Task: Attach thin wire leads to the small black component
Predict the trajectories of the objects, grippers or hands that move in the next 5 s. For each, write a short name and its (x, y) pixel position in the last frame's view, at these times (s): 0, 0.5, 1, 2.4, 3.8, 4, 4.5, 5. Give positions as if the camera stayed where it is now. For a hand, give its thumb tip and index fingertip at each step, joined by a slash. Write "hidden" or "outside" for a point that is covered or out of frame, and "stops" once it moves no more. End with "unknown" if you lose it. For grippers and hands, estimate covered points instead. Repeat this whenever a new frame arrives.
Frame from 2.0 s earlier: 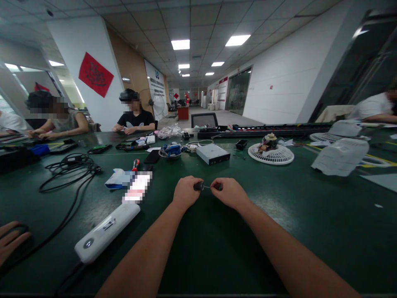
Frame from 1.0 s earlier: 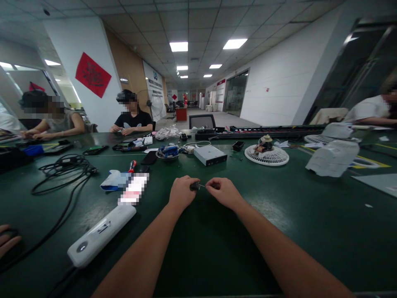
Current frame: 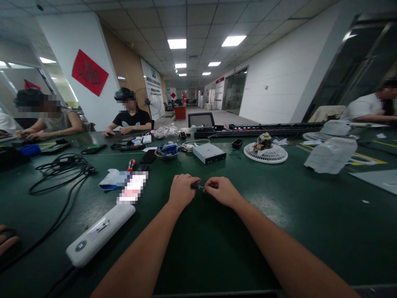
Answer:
small thin screwdriver: (210, 187) (216, 181) (213, 180) (210, 182) (211, 183) (211, 187) stops
right hand: (207, 188)/(204, 190) (210, 185)/(212, 187) (208, 184)/(207, 181) (203, 188)/(207, 188) (209, 186)/(206, 186) (209, 190)/(205, 190) (210, 189)/(208, 191) (205, 187)/(205, 182)

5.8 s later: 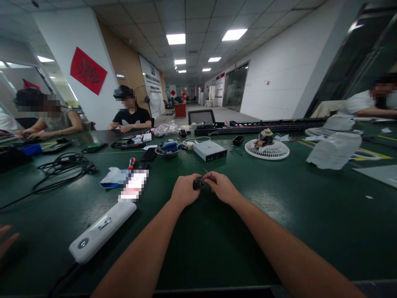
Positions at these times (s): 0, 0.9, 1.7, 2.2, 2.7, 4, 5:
small thin screwdriver: (212, 176) (209, 183) (210, 180) (211, 185) (213, 180) stops
right hand: (206, 180)/(203, 181) (204, 185)/(207, 192) (210, 183)/(204, 182) (211, 186)/(207, 187) (209, 186)/(212, 190) (205, 186)/(207, 185) (204, 185)/(206, 188)

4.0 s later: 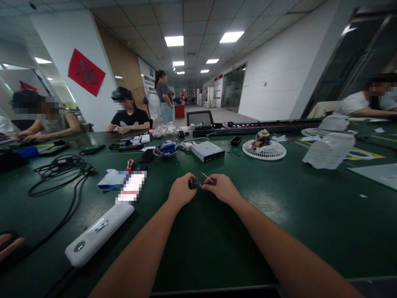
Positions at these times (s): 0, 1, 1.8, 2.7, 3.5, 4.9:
small thin screwdriver: (210, 180) (209, 180) (208, 184) (207, 184) (209, 188) (208, 182)

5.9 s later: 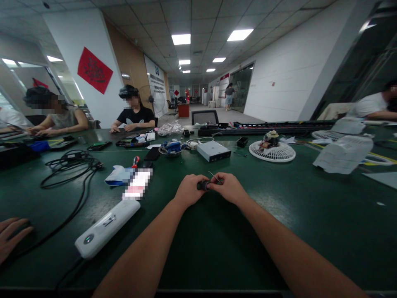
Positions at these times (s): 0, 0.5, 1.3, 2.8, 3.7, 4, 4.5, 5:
small black component: (202, 185) (201, 184) (200, 184) (198, 182) (196, 180) (201, 183) stops
left hand: (207, 190)/(209, 182) (206, 190)/(207, 181) (203, 187)/(201, 181) (197, 186)/(200, 180) (197, 185)/(198, 178) (203, 188)/(204, 181) stops

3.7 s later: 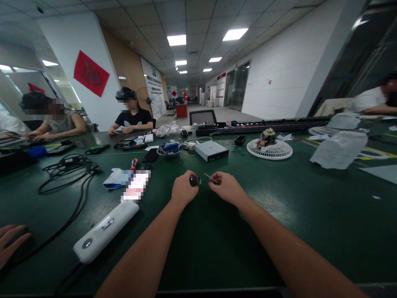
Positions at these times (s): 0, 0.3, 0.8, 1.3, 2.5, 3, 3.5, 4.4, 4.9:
left hand: (195, 186)/(196, 179) (201, 189)/(203, 182) (202, 189)/(204, 182) (202, 190)/(203, 183) (201, 189)/(202, 183) (201, 190)/(203, 183) (194, 184)/(196, 179) (196, 187)/(200, 182) (194, 186)/(196, 180)
right hand: (209, 185)/(209, 182) (207, 183)/(207, 181) (206, 184)/(206, 182) (205, 185)/(205, 185) (207, 186)/(206, 183) (206, 186)/(206, 181) (208, 184)/(206, 181) (210, 189)/(206, 189) (208, 192)/(212, 193)

